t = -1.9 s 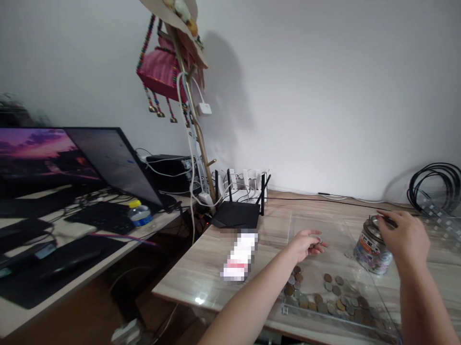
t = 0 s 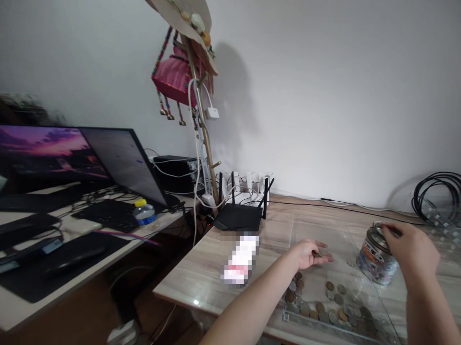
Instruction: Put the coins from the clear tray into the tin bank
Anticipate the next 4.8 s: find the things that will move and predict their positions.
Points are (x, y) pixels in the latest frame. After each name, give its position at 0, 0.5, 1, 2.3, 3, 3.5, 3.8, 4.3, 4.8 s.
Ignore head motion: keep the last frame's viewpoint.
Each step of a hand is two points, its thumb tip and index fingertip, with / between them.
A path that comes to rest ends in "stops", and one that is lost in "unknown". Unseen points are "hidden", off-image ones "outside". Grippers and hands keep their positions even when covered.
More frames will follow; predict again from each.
brown coin: hidden hidden hidden hidden hidden (332, 235) (391, 231) hidden hidden
left hand: (323, 253)/(327, 248) (321, 246)/(323, 242) (324, 254)/(330, 250) (323, 254)/(327, 246) (314, 232)/(325, 240) (323, 245)/(333, 251) (314, 249)/(318, 238) (323, 239)/(330, 244) (322, 235)/(333, 245)
right hand: (381, 230)/(382, 229) (381, 227)/(382, 224) (341, 240)/(338, 240) (379, 228)/(377, 225) (323, 255)/(319, 256) (340, 236)/(336, 236) (394, 232)/(394, 232) (353, 236)/(350, 234) (331, 250)/(333, 253)

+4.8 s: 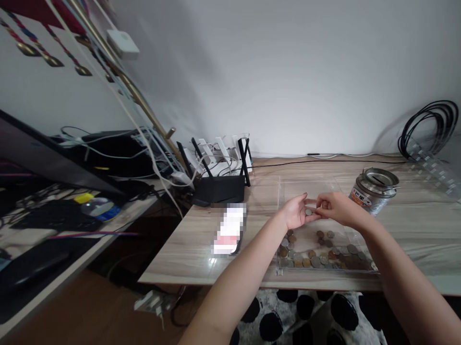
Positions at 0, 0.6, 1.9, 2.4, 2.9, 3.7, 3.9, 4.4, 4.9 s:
handful of coins: hidden hidden hidden hidden hidden (310, 245) (300, 238) (297, 237) (299, 242)
left hand: (308, 194)/(320, 202) (305, 194)/(317, 199) (300, 188)/(312, 191) (314, 213)/(314, 204) (321, 284)/(329, 260) (307, 231)/(313, 232) (297, 230)/(302, 228) (293, 227)/(298, 226) (293, 231)/(296, 232)
right hand: (318, 208)/(321, 209) (378, 177)/(384, 177) (380, 176)/(383, 178) (325, 226)/(322, 217) (353, 269)/(342, 255) (322, 237)/(321, 226) (334, 271)/(327, 246) (334, 271)/(318, 260) (311, 240)/(308, 232)

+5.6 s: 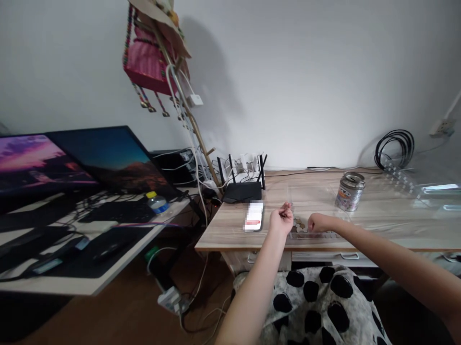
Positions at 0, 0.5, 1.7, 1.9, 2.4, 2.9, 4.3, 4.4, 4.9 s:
handful of coins: (284, 213) (292, 211) (286, 213) (289, 211) (300, 197) (303, 195) (304, 198) stops
left hand: (286, 209)/(286, 203) (288, 208)/(292, 204) (286, 206)/(286, 207) (288, 206)/(289, 204) (304, 193)/(304, 189) (308, 190)/(307, 191) (307, 193)/(311, 193) (306, 198)/(309, 194) (308, 197)/(310, 193)
right hand: (313, 234)/(311, 233) (303, 233)/(301, 231) (302, 234)/(301, 233) (303, 217)/(302, 218) (325, 175)/(323, 176) unknown

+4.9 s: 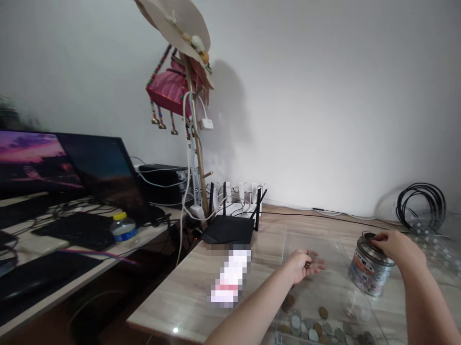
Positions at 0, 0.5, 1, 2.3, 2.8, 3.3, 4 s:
brown coin: hidden hidden hidden (342, 236) (372, 237) hidden hidden
left hand: (314, 263)/(317, 256) (312, 253)/(312, 254) (307, 249)/(315, 253) (317, 266)/(322, 255) (312, 257)/(315, 254) (311, 251)/(316, 254) (301, 236)/(315, 244)

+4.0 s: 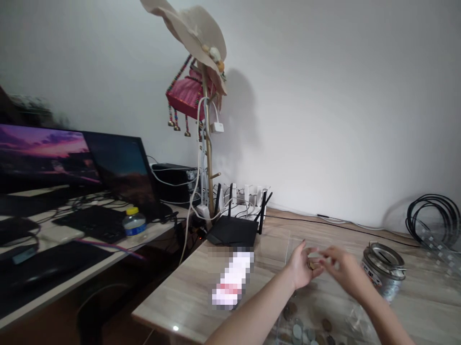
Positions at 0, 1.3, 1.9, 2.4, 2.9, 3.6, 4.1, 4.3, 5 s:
left hand: (305, 241)/(320, 250) (305, 238)/(324, 246) (299, 236)/(304, 238) (302, 276)/(299, 272) unknown
right hand: (331, 259)/(326, 255) (316, 268)/(311, 265) (391, 256)/(391, 258) (381, 248)/(384, 251) (377, 278)/(371, 273) outside outside outside (326, 292)/(327, 291)

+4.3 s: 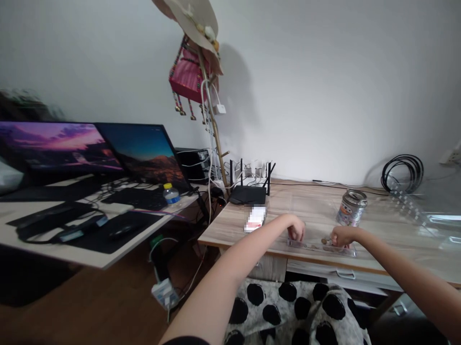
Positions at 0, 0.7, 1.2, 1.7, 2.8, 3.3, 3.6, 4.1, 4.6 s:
handful of coins: hidden (309, 217) (308, 217) (307, 217) (310, 221) (307, 213) (312, 207) (307, 208) (307, 210)
left hand: (298, 242)/(302, 244) (311, 215)/(311, 214) (308, 214)/(308, 211) (307, 213)/(308, 210) (312, 219)/(313, 213) (310, 208)/(313, 207) (313, 204)/(316, 203) (308, 202)/(314, 204) (309, 206)/(313, 206)
right hand: (341, 250)/(338, 250) (313, 215)/(314, 216) (349, 249)/(343, 244) (349, 248)/(341, 243) (332, 240)/(328, 236) (342, 245)/(338, 242) (340, 244)/(339, 241) (316, 198)/(316, 200) unknown

